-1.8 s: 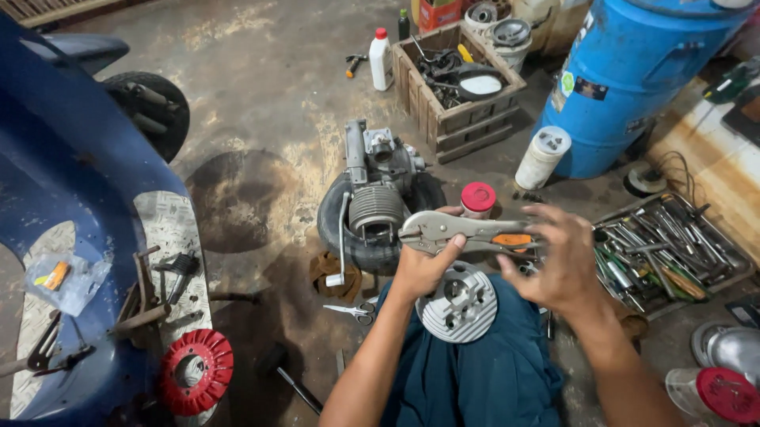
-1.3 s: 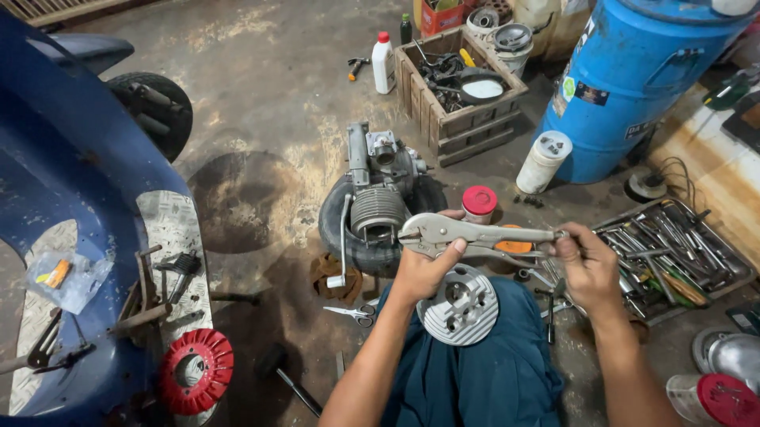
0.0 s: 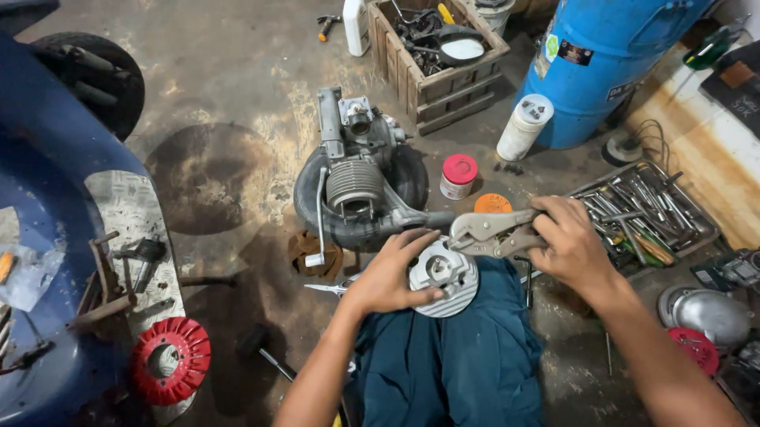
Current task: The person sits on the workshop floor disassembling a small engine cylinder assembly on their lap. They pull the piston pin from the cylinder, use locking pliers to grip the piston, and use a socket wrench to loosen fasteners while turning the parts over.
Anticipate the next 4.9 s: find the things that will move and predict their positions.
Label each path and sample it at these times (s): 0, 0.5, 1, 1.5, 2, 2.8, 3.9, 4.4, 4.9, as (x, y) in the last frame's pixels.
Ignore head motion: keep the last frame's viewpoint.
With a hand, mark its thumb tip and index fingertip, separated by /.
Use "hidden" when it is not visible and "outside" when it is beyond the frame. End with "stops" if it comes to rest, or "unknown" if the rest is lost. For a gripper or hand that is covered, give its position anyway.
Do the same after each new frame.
silver locking pliers: (499, 232) (498, 237) (496, 235) (497, 245) (495, 246) (494, 253) (489, 256) (488, 279) (483, 287)
finned aluminium cylinder head: (443, 278) (443, 275) (442, 274) (441, 272) (442, 274) (440, 273) (438, 263) (432, 265) (432, 269)
left hand: (440, 300)/(440, 232) (429, 290)/(449, 235) (445, 274)/(447, 254) (446, 272)/(445, 253) (443, 273)/(444, 257) (444, 271)/(443, 255) (436, 287)/(423, 221) (427, 275)/(407, 217) (439, 239)/(423, 237)
right hand: (531, 236)/(538, 229) (541, 246)/(538, 223) (539, 246)/(536, 219) (539, 255)/(539, 233) (538, 256)/(538, 238) (534, 260)/(535, 222) (513, 278)/(533, 235) (510, 302)/(529, 258) (498, 308)/(486, 255)

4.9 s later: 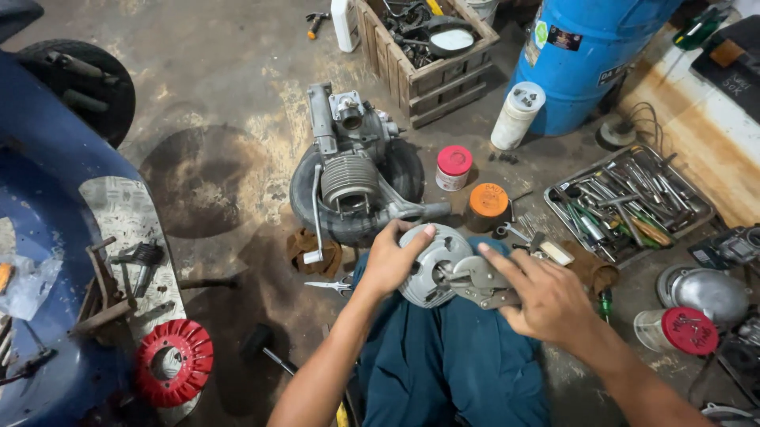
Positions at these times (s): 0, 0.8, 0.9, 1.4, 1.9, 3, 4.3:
silver locking pliers: (484, 282) (485, 241) (485, 238) (485, 254) (486, 251) (511, 242) (515, 242)
finned aluminium cylinder head: (432, 266) (429, 210) (424, 206) (429, 235) (431, 217) (437, 247) (449, 242)
left hand: (437, 236)/(421, 234) (414, 202)/(393, 196) (408, 206)/(388, 201) (409, 205)/(408, 216) (400, 228)/(392, 220) (394, 227)/(440, 207) (476, 304)/(397, 187)
right hand: (500, 302)/(486, 249) (478, 260)/(479, 199) (474, 260)/(479, 194) (485, 267)/(471, 217) (477, 274)/(494, 203) (498, 257)/(485, 204) (508, 258)/(492, 211)

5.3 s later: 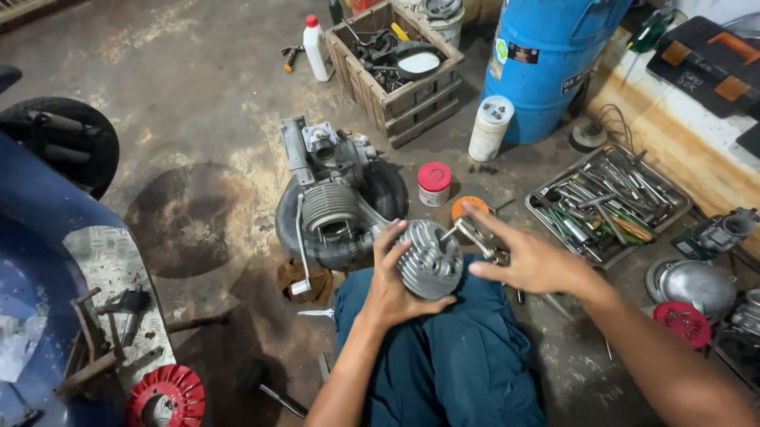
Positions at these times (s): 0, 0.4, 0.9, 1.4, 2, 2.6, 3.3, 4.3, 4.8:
silver locking pliers: (489, 247) (500, 258) (489, 256) (498, 289) (494, 264) (486, 270) (472, 284) stops
finned aluminium cylinder head: (427, 259) (431, 260) (419, 262) (419, 259) (425, 267) (421, 277) (421, 271) (403, 254) (398, 261)
left hand: (454, 296)/(410, 240) (392, 235)/(403, 211) (396, 250)/(407, 224) (450, 299)/(409, 242) (450, 310)/(395, 229) (436, 325)/(397, 239) (356, 251)/(420, 238) (376, 284)/(388, 238) (365, 286)/(390, 235)
right hand: (475, 268)/(466, 212) (479, 274)/(475, 224) (475, 280)/(469, 226) (476, 250)/(466, 225) (474, 265)/(464, 228) (475, 296)/(457, 242) (474, 305)/(438, 277) (450, 300)/(465, 241) (464, 310)/(435, 266)

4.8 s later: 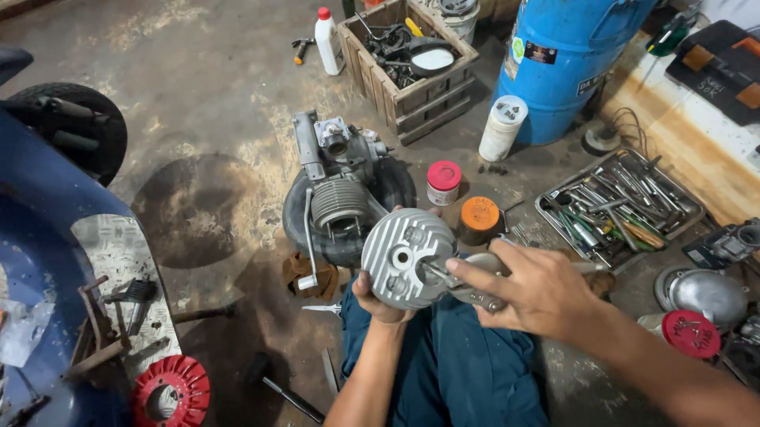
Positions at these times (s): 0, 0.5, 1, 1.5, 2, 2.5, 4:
silver locking pliers: (482, 282) (470, 279) (470, 280) (491, 292) (495, 278) (495, 269) (531, 316)
finned aluminium cylinder head: (408, 257) (406, 253) (409, 262) (420, 284) (417, 262) (412, 265) (477, 256)
left hand: (376, 280)/(401, 230) (376, 273)/(415, 222) (361, 269)/(416, 217) (369, 270)/(414, 219) (442, 296)/(399, 243) (411, 284)/(380, 207) (533, 300)/(453, 227)
right hand: (476, 308)/(450, 263) (457, 307)/(451, 241) (462, 309)/(460, 232) (485, 311)/(462, 258) (476, 277)/(473, 235) (468, 293)/(461, 233) (532, 252)/(494, 247)

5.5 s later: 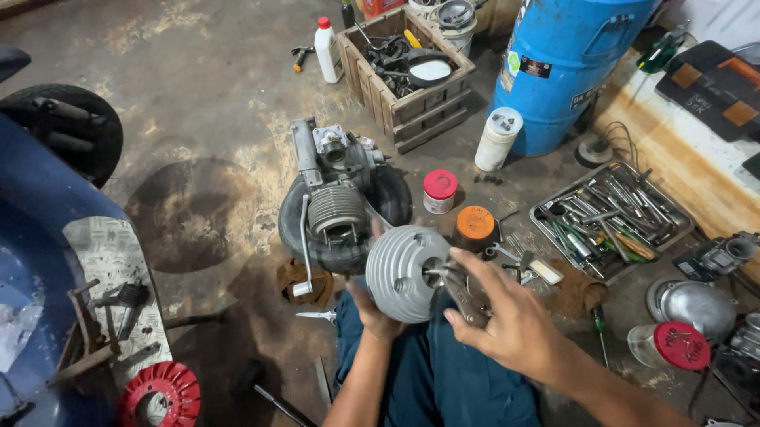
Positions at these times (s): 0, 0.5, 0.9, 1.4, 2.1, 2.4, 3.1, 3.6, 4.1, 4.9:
silver locking pliers: (468, 297) (475, 290) (491, 307) (492, 281) (516, 317) (523, 321) (503, 272) (475, 299) (483, 305) (499, 303)
finned aluminium cylinder head: (408, 274) (417, 273) (412, 268) (412, 276) (459, 258) (465, 258) (430, 277) (417, 285) (404, 272) (422, 276)
left hand: (348, 279)/(390, 220) (381, 267)/(409, 221) (435, 313)/(382, 234) (427, 321)/(373, 224) (494, 319)/(418, 218) (511, 306)/(432, 226) (445, 346)/(383, 230) (368, 274)/(414, 231) (409, 321)/(371, 234) (453, 336)/(390, 249)
right hand: (452, 319)/(456, 250) (466, 313)/(454, 252) (469, 295)/(471, 246) (467, 308)/(463, 244) (516, 249)/(481, 265) (528, 255)/(497, 261) (488, 300)/(478, 236) (469, 323)/(449, 268) (460, 307)/(465, 249) (480, 289)/(475, 238)

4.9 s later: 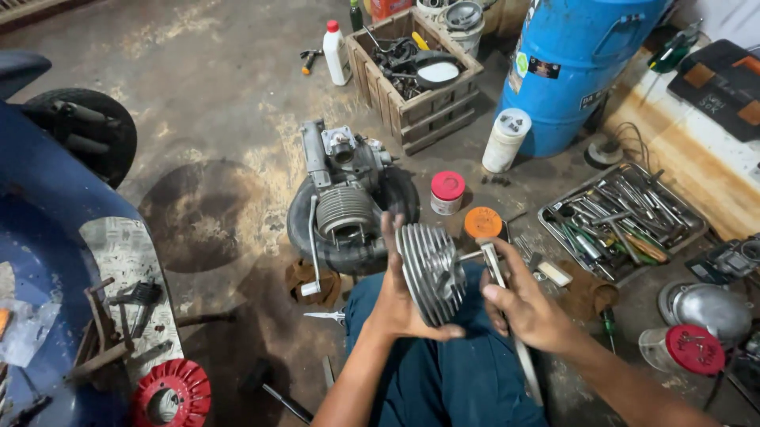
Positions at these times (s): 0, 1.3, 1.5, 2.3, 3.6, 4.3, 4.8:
silver locking pliers: (507, 302) (492, 295) (477, 276) (489, 281) (474, 286) (497, 294) (488, 279)
finned aluminium cylinder head: (430, 274) (415, 267) (411, 269) (418, 260) (404, 272) (427, 299) (413, 272)
left hand: (461, 334)/(398, 247) (411, 293)/(387, 225) (400, 283)/(389, 222) (408, 277)/(389, 217) (383, 301)/(373, 224) (434, 358)/(396, 281) (408, 320)/(382, 230)
right hand: (488, 288)/(484, 238) (453, 289)/(458, 234) (459, 292)/(457, 234) (460, 278)/(464, 224) (471, 323)/(463, 239) (483, 318)/(475, 268) (469, 317)/(468, 264)

